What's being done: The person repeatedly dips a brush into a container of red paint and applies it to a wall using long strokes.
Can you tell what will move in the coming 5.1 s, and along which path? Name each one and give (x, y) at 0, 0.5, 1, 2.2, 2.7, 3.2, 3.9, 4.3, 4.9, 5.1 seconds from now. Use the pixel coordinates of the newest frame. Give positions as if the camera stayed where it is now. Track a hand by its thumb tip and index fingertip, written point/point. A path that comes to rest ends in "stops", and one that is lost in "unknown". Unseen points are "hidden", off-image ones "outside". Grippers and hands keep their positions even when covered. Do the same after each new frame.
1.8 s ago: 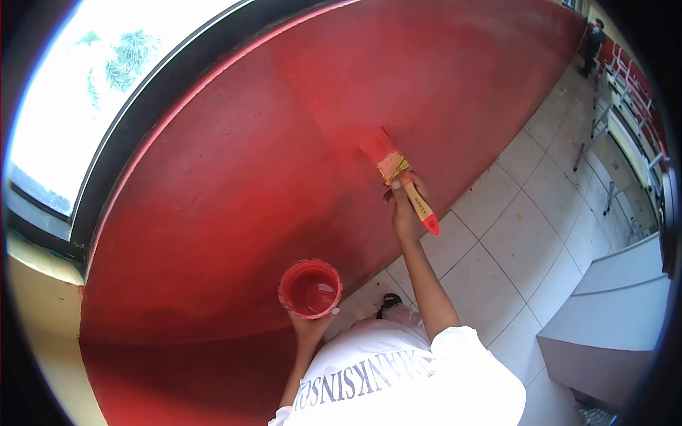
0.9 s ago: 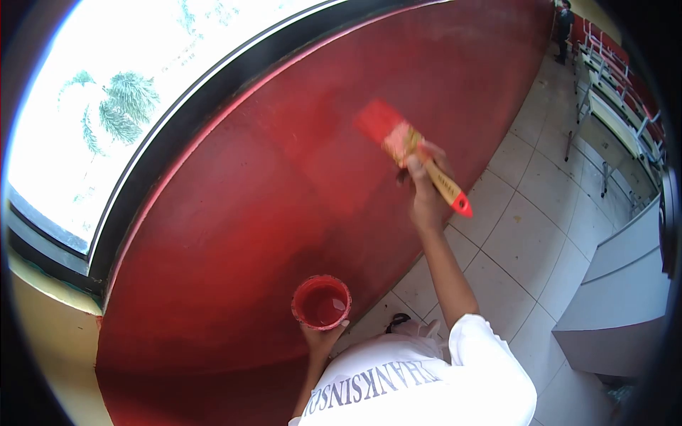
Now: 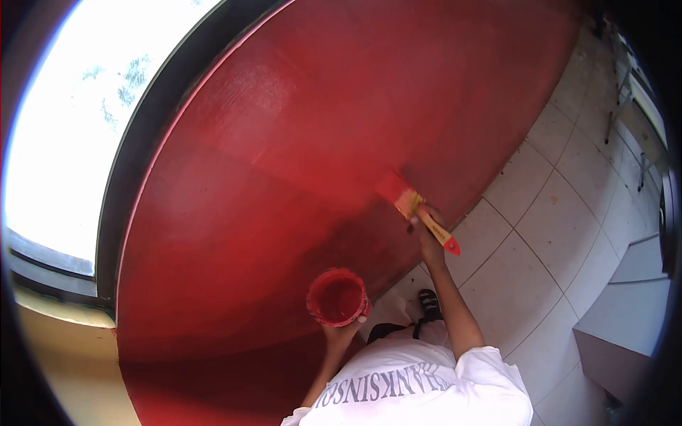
wooden paintbrush with red tip: (417, 210) (493, 314) (507, 338) (488, 396) (560, 344) (569, 344) (552, 344) (547, 352) (481, 383) (422, 416)
small red paint container: (338, 297) (338, 309) (360, 367) (509, 404) (572, 355) (578, 356) (564, 344) (554, 355) (505, 393) (448, 424)
left hand: (366, 318)/(332, 288) (368, 329)/(337, 298) (390, 385)/(365, 359) (509, 418)/(494, 402) outside outside unknown
right hand: (411, 218)/(415, 207) (491, 309)/(494, 304) (503, 335)/(508, 330) (521, 386)/(500, 395) (581, 348)/(571, 343) (586, 352)/(577, 346) (566, 352)/(555, 349) (564, 350)/(550, 349) (516, 381)/(493, 384) (456, 410)/(433, 415)

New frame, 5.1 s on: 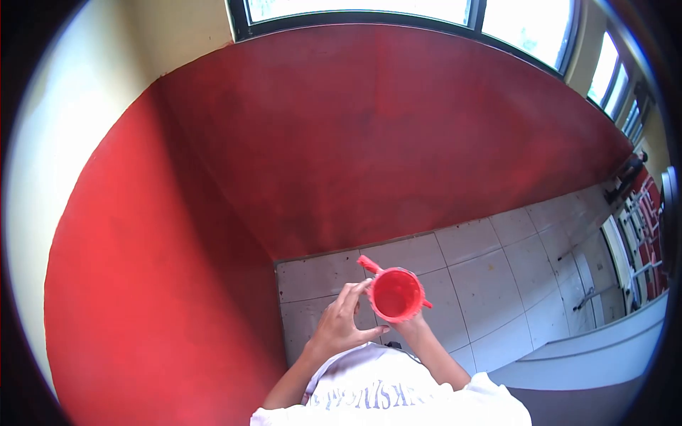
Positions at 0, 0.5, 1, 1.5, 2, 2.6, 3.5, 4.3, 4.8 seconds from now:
wooden paintbrush with red tip: (376, 271) (336, 275) (377, 240) (307, 253) (298, 265) (311, 258) (330, 257) (330, 264) (334, 263)
small red paint container: (395, 295) (325, 291) (299, 283) (303, 276) (309, 281) (307, 277) (311, 260) (310, 261) (303, 260)
left hand: (385, 330)/(368, 278) (338, 310)/(313, 273) (321, 300)/(292, 266) (324, 292)/(295, 257) (329, 298)/(302, 261) (329, 293)/(301, 260) (328, 274)/(302, 244) (328, 277)/(301, 247) (322, 273)/(295, 244)
right hand: (410, 273)/(386, 273) (337, 271)/(332, 267) (379, 242)/(383, 228) (306, 265)/(301, 249) (294, 274)/(293, 265) (304, 270)/(300, 258) (327, 267)/(330, 254) (332, 274)/(337, 261) (332, 273)/(337, 259)

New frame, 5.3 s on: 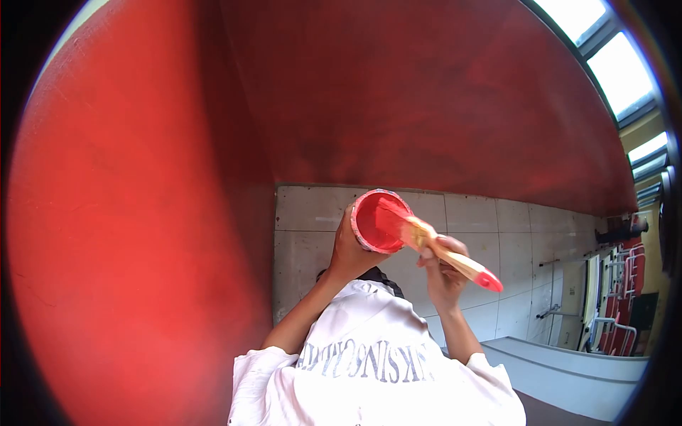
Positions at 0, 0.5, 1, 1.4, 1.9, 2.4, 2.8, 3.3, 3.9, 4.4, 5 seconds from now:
wooden paintbrush with red tip: (433, 243) (430, 248) (431, 248) (428, 240) (431, 191) (447, 104) (471, 94) (478, 86) (521, 33) (516, 24) (495, 50)
small red paint container: (382, 222) (379, 226) (379, 231) (375, 222) (378, 177) (398, 101) (423, 87) (416, 82) (410, 70) (409, 65) (402, 55)
left hand: (398, 243)/(372, 198) (397, 249)/(366, 205) (402, 251)/(371, 209) (399, 241)/(365, 199) (403, 197)/(378, 160) (415, 121)/(398, 89) (440, 108)/(428, 83) (428, 102)/(420, 81) (425, 91)/(410, 68) (425, 84)/(408, 60) (415, 77)/(401, 47)
right hand: (426, 254)/(445, 241) (423, 258)/(437, 246) (424, 258)/(441, 246) (428, 252)/(444, 240) (424, 197)/(433, 185) (440, 108)/(446, 99) (466, 96)/(473, 93) (481, 85)/(482, 88) (514, 33)/(524, 37) (509, 23)/(518, 27) (491, 48)/(494, 49)

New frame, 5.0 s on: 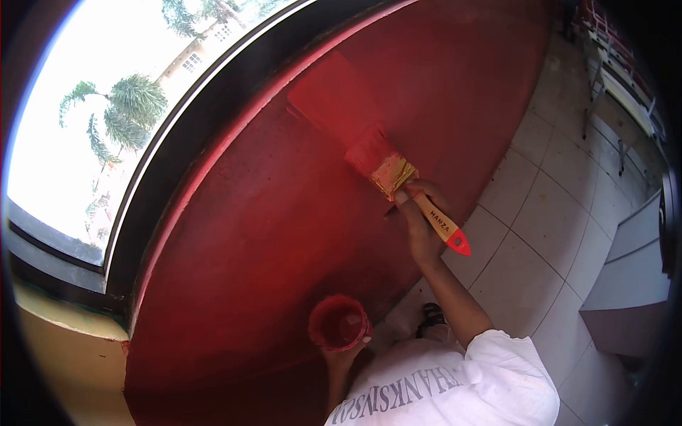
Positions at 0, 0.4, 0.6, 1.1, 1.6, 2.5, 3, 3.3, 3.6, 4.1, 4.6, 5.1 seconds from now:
wooden paintbrush with red tip: (406, 187) (417, 231) (432, 240) (431, 132) (409, 140) (436, 237) (425, 144) (378, 135) (380, 155) (406, 201) (416, 239) (462, 154)
left hand: (374, 338)/(327, 306) (370, 341)/(328, 306) (367, 341)/(332, 306) (368, 346)/(330, 309) (370, 343)/(335, 308) (377, 343)/(343, 306) (377, 348)/(341, 311) (372, 347)/(333, 313) (371, 347)/(332, 312) (371, 347)/(336, 315) stops
right hand: (400, 193)/(403, 182) (411, 235)/(413, 228) (427, 243)/(431, 235) (437, 142)/(442, 118) (405, 141)/(410, 130) (433, 239)/(436, 231) (425, 158)/(439, 131) (373, 145)/(389, 124) (370, 165)/(383, 152) (401, 207)/(407, 197) (409, 243)/(412, 237) (462, 161)/(470, 143)

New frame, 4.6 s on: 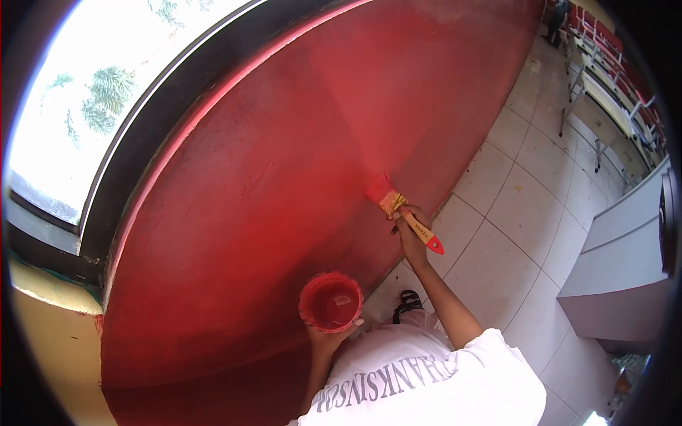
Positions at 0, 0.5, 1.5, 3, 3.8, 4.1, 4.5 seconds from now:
wooden paintbrush with red tip: (402, 211) (456, 109) (423, 207) (401, 208) (382, 119) (350, 134) (368, 176)
small red paint container: (330, 302) (331, 303) (335, 298) (329, 312) (324, 314) stops
right hand: (395, 215)/(398, 209) (457, 114)/(463, 101) (420, 208)/(422, 202) (394, 210)/(397, 202) (381, 128)/(392, 100) (340, 138)/(349, 123) (363, 181)/(368, 168)

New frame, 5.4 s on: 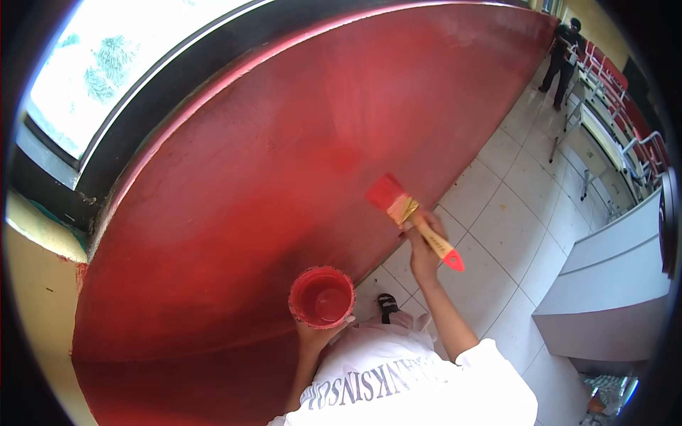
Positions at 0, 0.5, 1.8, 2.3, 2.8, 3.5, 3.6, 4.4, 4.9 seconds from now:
wooden paintbrush with red tip: (412, 218) (411, 115) (378, 190) (379, 220) (429, 91) (395, 201) (396, 212) (408, 161) (439, 171)
small red paint container: (322, 297) (319, 296) (330, 289) (326, 282) (327, 286) (329, 284) (330, 284) (338, 282) (350, 289)
left hand: (352, 317)/(315, 282) (350, 311)/(314, 280) (363, 308)/(320, 274) (358, 301)/(316, 267) stops
right hand: (409, 222)/(415, 210) (397, 125)/(397, 104) (384, 194)/(372, 185) (383, 224)/(375, 216) (415, 98)/(419, 76) (395, 204)/(390, 196) (399, 216)/(392, 209) (405, 165)/(403, 156) (423, 172)/(429, 162)

